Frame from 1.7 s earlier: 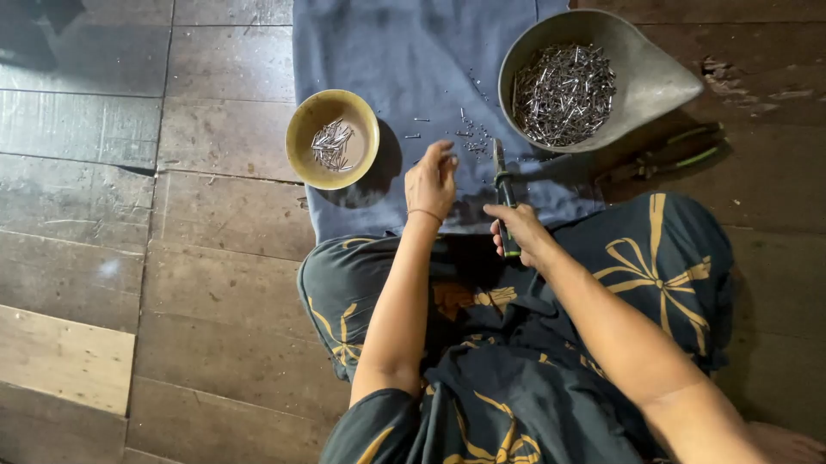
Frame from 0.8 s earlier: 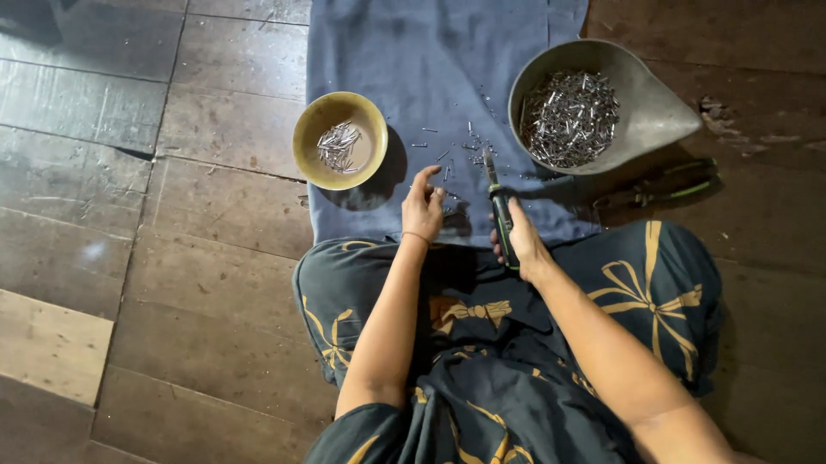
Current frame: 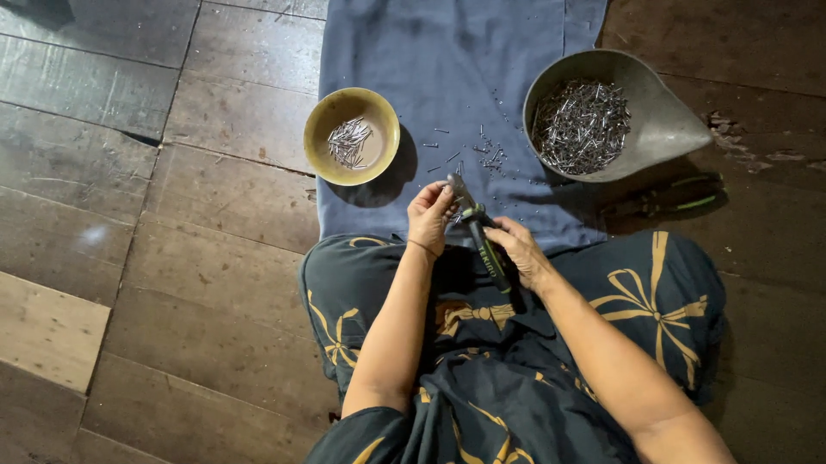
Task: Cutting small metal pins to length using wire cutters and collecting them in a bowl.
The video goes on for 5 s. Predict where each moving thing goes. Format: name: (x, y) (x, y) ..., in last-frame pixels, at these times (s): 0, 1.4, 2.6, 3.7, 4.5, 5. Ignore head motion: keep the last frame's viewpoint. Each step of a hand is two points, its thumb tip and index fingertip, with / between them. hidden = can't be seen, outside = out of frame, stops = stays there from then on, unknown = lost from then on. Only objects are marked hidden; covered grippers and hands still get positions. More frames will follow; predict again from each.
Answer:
black and green wire cutters: (480, 229) (482, 235) (498, 230) (511, 219) (481, 223) (476, 230)
small metal pin: (450, 187) (468, 189) hidden hidden hidden hidden
left hand: (450, 187)/(448, 184) (472, 190)/(468, 188) (397, 140)/(387, 145) (462, 205)/(468, 194) (434, 181)/(428, 175) (443, 189)/(428, 171)
right hand: (483, 227)/(482, 229) (482, 224)/(461, 248) (479, 240)/(486, 252) (492, 225)/(498, 235) (487, 226)/(483, 225) (479, 230)/(477, 231)

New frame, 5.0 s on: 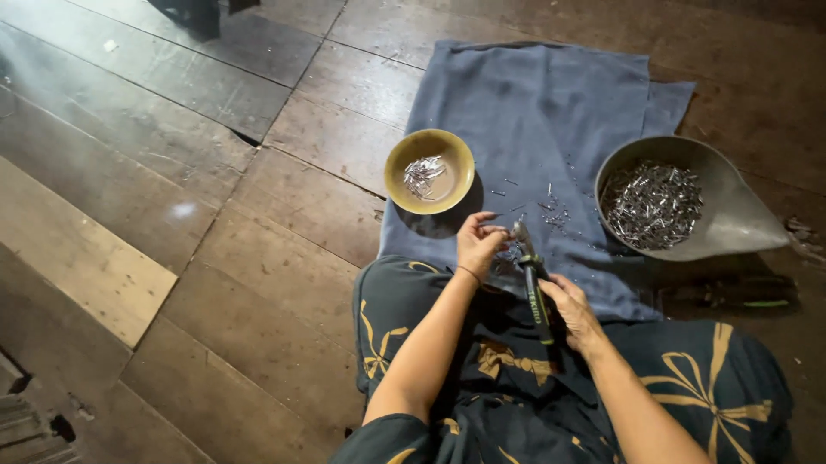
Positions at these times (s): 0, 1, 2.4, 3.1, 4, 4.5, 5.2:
black and green wire cutters: (533, 280) (541, 280) (539, 282) (538, 291) (545, 274) (569, 275) (569, 273)
small metal pin: (508, 232) (514, 232) (535, 236) (543, 242) hidden hidden hidden
left hand: (506, 235)/(494, 215) (517, 238)/(511, 217) (537, 236)/(530, 231) (545, 243)/(541, 245) (509, 211)/(508, 212) (466, 253)/(470, 243) (473, 255)/(473, 254)
right hand: (537, 280)/(534, 280) (549, 275)/(545, 272) (553, 268)/(517, 284) (535, 276)/(517, 297) (525, 280)/(522, 289) (546, 283)/(544, 291) (545, 282)/(547, 295)

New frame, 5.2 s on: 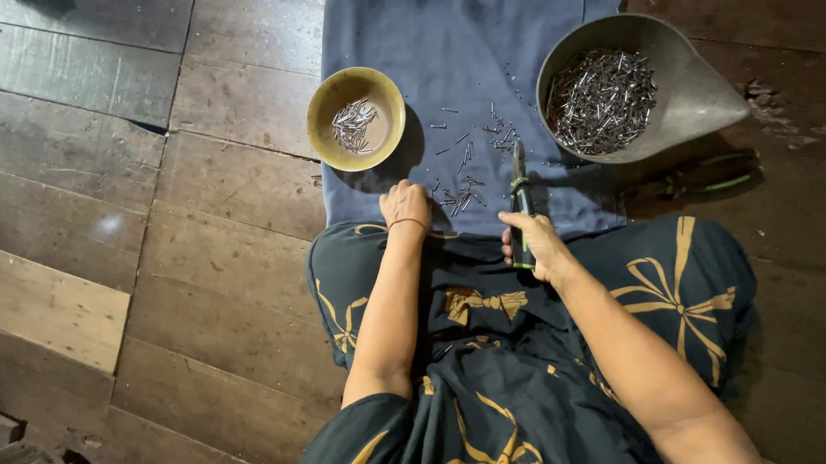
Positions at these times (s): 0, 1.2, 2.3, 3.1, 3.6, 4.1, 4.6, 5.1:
black and green wire cutters: (521, 202) (491, 218) (485, 222) (487, 232) (517, 210) (520, 204) stops
small metal pin: hidden (451, 176) (469, 178) (479, 185) hidden hidden hidden hidden
left hand: (425, 202)/(425, 201) (458, 183)/(447, 158) (473, 179)/(466, 175) (480, 183)/(478, 186) (385, 147)/(369, 142) (452, 194)/(452, 197) stops
right hand: (498, 218)/(503, 230) (495, 209)/(489, 221) (496, 208)/(463, 236) (470, 243)/(469, 253) (496, 223)/(499, 233) (498, 219)/(501, 229) (503, 216)/(508, 223) (504, 218)/(508, 224)

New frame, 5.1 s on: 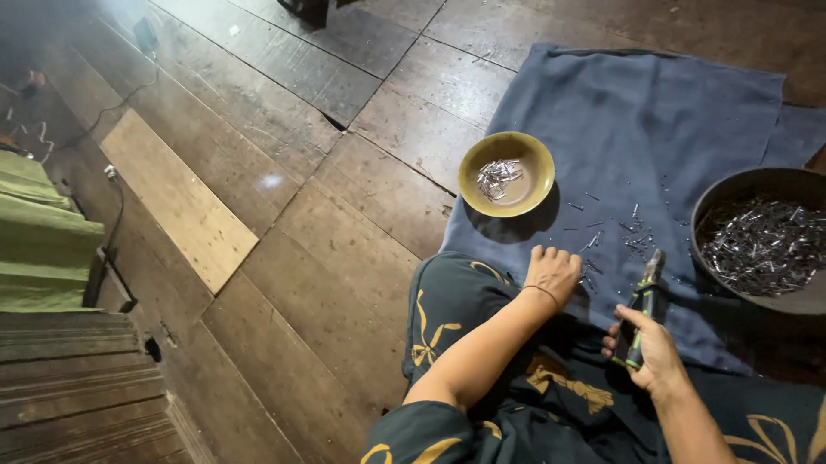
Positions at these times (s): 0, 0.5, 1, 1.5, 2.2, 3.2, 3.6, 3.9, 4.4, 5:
black and green wire cutters: (641, 307) (626, 310) (648, 300) (622, 317) (603, 318) (611, 310) (611, 311) (603, 316) (598, 319) (633, 319)
small metal pin: hidden hidden (591, 263) (591, 260) (580, 251) (600, 258) (603, 265) (608, 268) (608, 271) hidden
left hand: (566, 269)/(569, 270) (577, 278)/(576, 268) (589, 264)/(587, 256) (588, 259)/(583, 252) (581, 252)/(575, 241) (604, 264)/(600, 253) (603, 267)/(600, 261) (609, 271)/(605, 269) (607, 271)/(606, 271) (533, 250)/(539, 245)
right hand: (617, 308)/(619, 316) (602, 312)/(600, 320) (659, 289)/(628, 308) (629, 323)/(623, 324) (598, 324)/(610, 319) (627, 304)/(588, 311) (641, 302)/(584, 313) (589, 307)/(573, 326) (575, 318)/(570, 328) (611, 316)/(604, 323)

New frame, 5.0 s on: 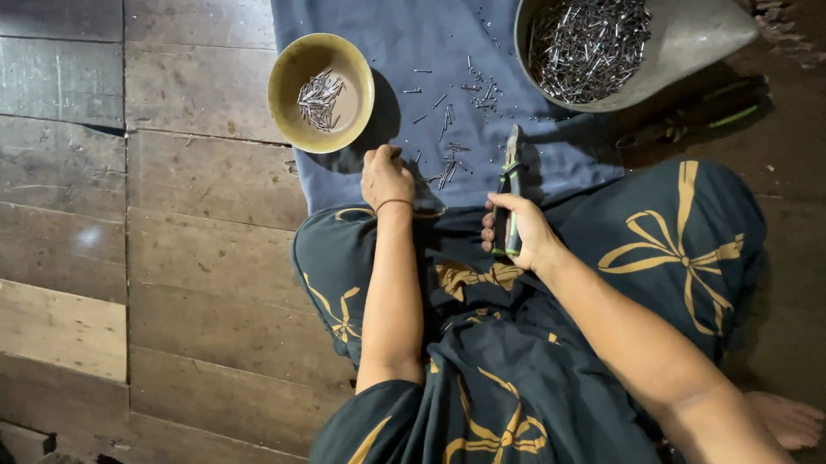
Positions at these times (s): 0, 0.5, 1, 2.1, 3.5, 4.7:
black and green wire cutters: (508, 188) (512, 187) (510, 183) (482, 192) (483, 203) (503, 186)
small metal pin: hidden hidden hidden (442, 147) (464, 153) hidden
left hand: (396, 164)/(399, 156) (410, 179)/(409, 174) (416, 159)/(413, 154) (448, 152)/(437, 133) (466, 154)/(468, 155) (429, 176)/(431, 173)
right hand: (489, 197)/(487, 205) (491, 196)/(490, 204) (489, 198)/(490, 206) (488, 183)/(477, 201) (462, 215)/(466, 227) (484, 202)/(481, 208)

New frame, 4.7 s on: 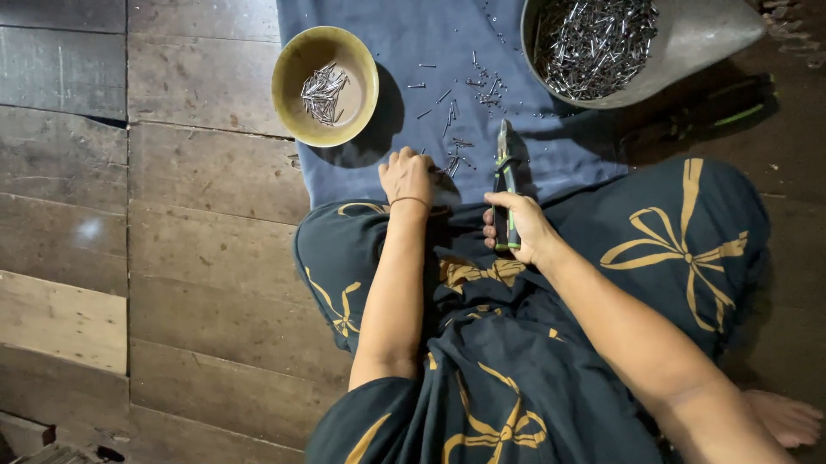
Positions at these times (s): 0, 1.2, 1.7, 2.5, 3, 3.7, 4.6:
black and green wire cutters: (505, 183) (510, 181) (507, 181) (497, 177) (469, 195) (479, 192) (483, 198)
small metal pin: hidden hidden hidden (442, 142) (430, 134) (450, 138) (468, 146)
left hand: (430, 173)/(432, 170) (408, 161)/(404, 156) (434, 167)/(433, 167) (442, 144)/(443, 137) (427, 134)/(417, 131) (456, 141)/(443, 130) (468, 146)/(466, 145)
right hand: (485, 199)/(482, 205) (488, 196)/(493, 207) (485, 196)/(491, 207) (501, 182)/(482, 189) (472, 205)/(474, 194) (485, 179)/(469, 208) (466, 201)/(472, 220)

